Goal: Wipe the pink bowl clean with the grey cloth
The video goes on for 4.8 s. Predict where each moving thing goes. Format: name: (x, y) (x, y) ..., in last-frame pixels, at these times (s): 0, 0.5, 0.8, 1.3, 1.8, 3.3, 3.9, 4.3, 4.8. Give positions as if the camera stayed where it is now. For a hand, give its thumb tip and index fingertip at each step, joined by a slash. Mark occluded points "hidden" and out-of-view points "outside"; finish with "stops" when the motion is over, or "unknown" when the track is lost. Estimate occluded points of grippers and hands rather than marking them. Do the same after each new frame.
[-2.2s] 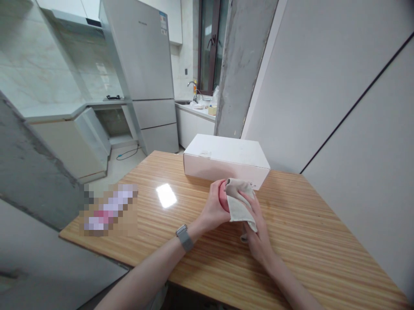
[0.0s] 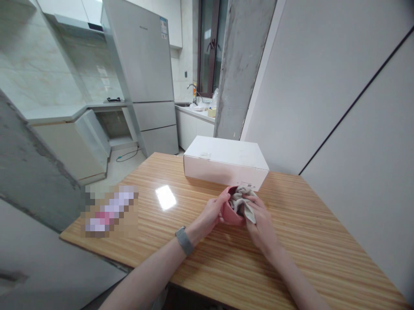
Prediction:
pink bowl: (234, 207) (236, 219) (233, 205) (233, 221) (231, 204) (232, 204) (236, 208) (235, 200) (234, 200)
grey cloth: (244, 202) (247, 214) (243, 203) (243, 216) (244, 202) (253, 205) (253, 202) (261, 201) (260, 201)
left hand: (231, 195)/(237, 198) (232, 193)/(244, 197) (229, 192)/(236, 195) (230, 194)/(242, 199) (228, 191)/(239, 190) (233, 198)/(235, 193) (224, 189)/(239, 197) (222, 188)/(234, 190) (237, 208)/(222, 179)
right hand: (243, 212)/(234, 206) (252, 223)/(240, 219) (242, 216)/(233, 209) (246, 229)/(238, 225) (244, 217)/(234, 211) (258, 207)/(249, 197) (264, 199)/(254, 192) (256, 201)/(253, 196) (259, 198)/(251, 193)

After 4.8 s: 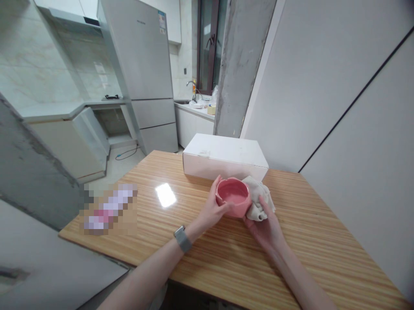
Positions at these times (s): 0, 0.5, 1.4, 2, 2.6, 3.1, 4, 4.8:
pink bowl: (234, 197) (236, 198) (236, 205) (234, 197) (239, 203) (283, 207) hidden (286, 205)
grey cloth: (259, 198) (257, 224) (268, 197) (249, 228) (287, 256) (307, 266) (314, 263) (324, 267)
left hand: (236, 205)/(221, 177) (246, 218)/(226, 178) (240, 209)/(228, 190) (241, 208)/(222, 181) (250, 220)/(231, 186) (303, 230)/(278, 191) unknown
right hand: (258, 195)/(251, 191) (250, 203)/(240, 202) (262, 199)/(252, 195) (246, 205)/(238, 204) (292, 245)/(280, 241) (326, 253)/(326, 234) (348, 255)/(354, 242) (234, 251)/(232, 261)

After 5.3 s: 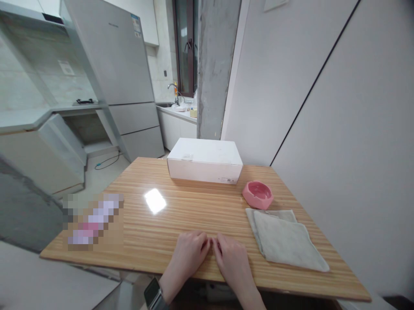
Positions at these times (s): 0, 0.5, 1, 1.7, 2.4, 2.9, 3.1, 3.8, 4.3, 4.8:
pink bowl: (257, 195) (257, 195) (257, 195) (257, 195) (257, 195) (257, 195) (257, 195) (257, 195) (262, 194) (230, 192)
left hand: (206, 239)/(205, 247) (204, 239)/(204, 248) (204, 240)/(204, 248) (204, 240)/(204, 248) (204, 239)/(204, 247) (204, 239)/(204, 247) (204, 240)/(205, 248) (214, 233)/(212, 243) (276, 209)/(251, 177) (239, 201)/(222, 178)
right hand: (216, 240)/(216, 249) (217, 241)/(217, 251) (217, 242)/(217, 253) (217, 242)/(217, 253) (217, 241)/(217, 252) (217, 241)/(216, 251) (217, 241)/(216, 252) (218, 242)/(216, 248) (225, 247)/(222, 256) (225, 247)/(223, 258)

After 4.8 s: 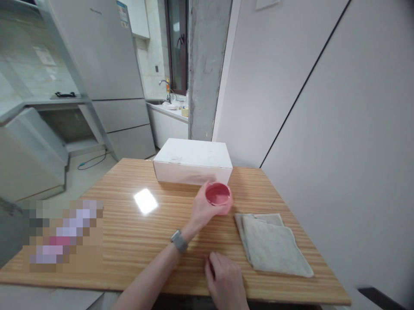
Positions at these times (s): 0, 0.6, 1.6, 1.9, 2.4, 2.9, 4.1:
pink bowl: (219, 197) (153, 189) stops
grey cloth: (272, 245) (272, 245) (146, 244) (120, 242) (116, 242) stops
left hand: (227, 207)/(211, 182) (161, 192)/(145, 179) (134, 235)/(138, 223) (112, 233)/(111, 218) (184, 242)/(184, 250) stops
right hand: (211, 258)/(209, 269) (230, 245)/(234, 250) (211, 260)/(205, 256) (233, 243)/(230, 242) (207, 241)/(208, 253) (207, 245)/(209, 256) (208, 246)/(209, 257)

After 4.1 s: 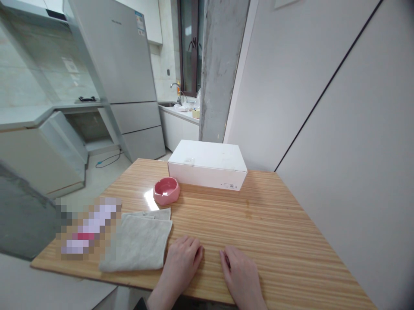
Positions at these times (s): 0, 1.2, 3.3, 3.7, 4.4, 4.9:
pink bowl: (166, 190) (166, 190) (208, 195) stops
grey cloth: (138, 241) (138, 241) (138, 241) (138, 241) (147, 251) (232, 257)
left hand: (199, 246)/(199, 255) (198, 246)/(199, 255) (216, 201)/(203, 180) (198, 222)/(191, 194) (148, 275)/(158, 256) (247, 303)/(251, 276)
right hand: (223, 252)/(223, 263) (223, 251)/(224, 263) (224, 251)/(225, 264) (224, 252)/(225, 264) (224, 253)/(226, 267) (253, 245)/(233, 247)

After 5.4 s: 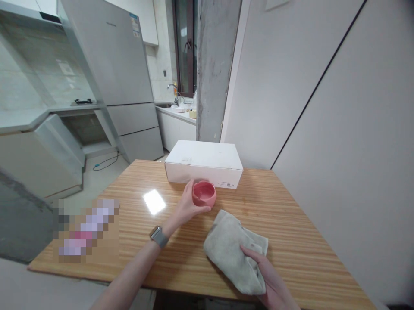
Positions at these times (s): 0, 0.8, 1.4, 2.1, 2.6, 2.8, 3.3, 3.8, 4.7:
pink bowl: (204, 195) (211, 198) (210, 199) (209, 199) (208, 207) (207, 210) (200, 217) (214, 204) (208, 211)
grey cloth: (235, 251) (232, 191) (204, 223) (219, 201) (211, 226) (217, 222) (211, 226) (226, 215) (220, 220)
left hand: (209, 208)/(197, 180) (217, 213)/(206, 183) unknown
right hand: (240, 245)/(237, 243) (225, 189)/(224, 186) (214, 231)/(203, 220) (214, 212)/(206, 206) (208, 229)/(203, 229) (213, 223)/(208, 221) (209, 227)/(202, 224) (220, 212)/(216, 216) (214, 221)/(209, 219)

